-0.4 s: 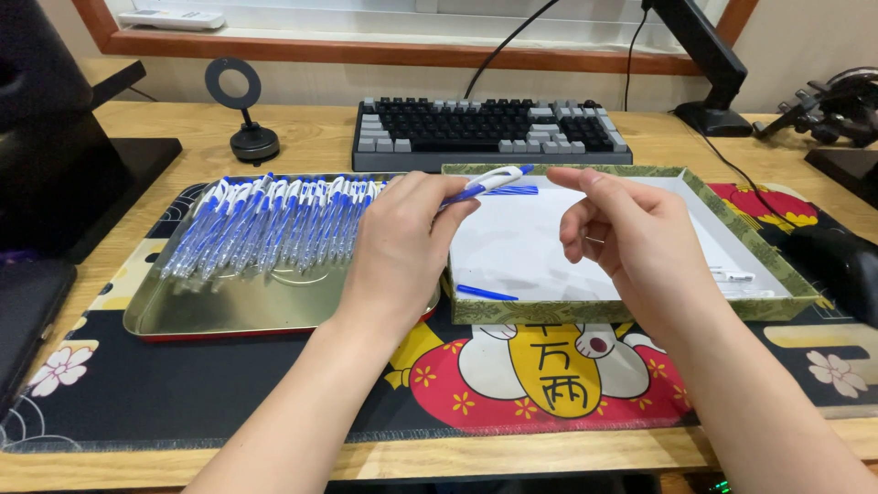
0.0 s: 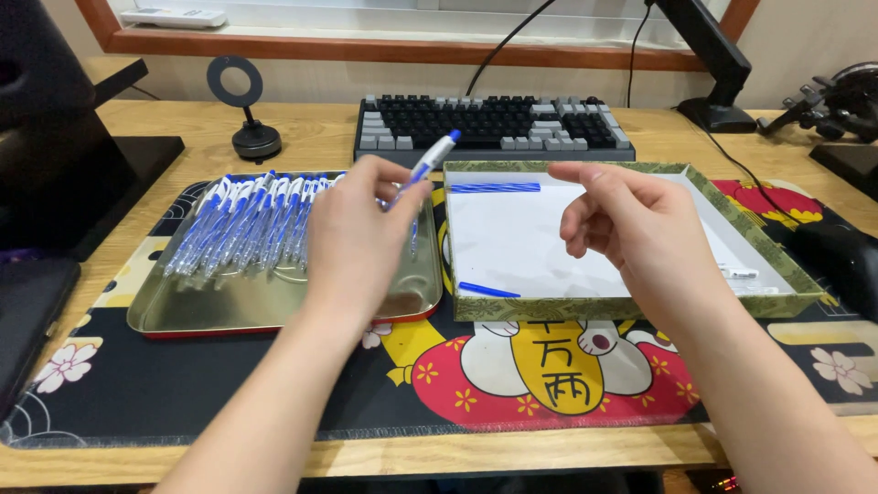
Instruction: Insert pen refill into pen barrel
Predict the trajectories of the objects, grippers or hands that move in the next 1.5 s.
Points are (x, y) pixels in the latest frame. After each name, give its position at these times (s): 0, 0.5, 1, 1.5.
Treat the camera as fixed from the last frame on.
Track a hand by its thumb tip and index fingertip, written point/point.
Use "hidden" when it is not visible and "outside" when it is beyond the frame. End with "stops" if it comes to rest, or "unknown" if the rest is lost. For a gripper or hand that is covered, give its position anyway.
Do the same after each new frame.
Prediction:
thin clear pen refill: hidden hidden (685, 265) (685, 231)
left hand: (427, 183)/(414, 189) (320, 195)/(298, 201) (434, 207)/(432, 233) (458, 216)/(458, 237)
right hand: (589, 172)/(549, 172) (620, 151)/(582, 160) (686, 253)/(682, 254) (667, 227)/(669, 230)

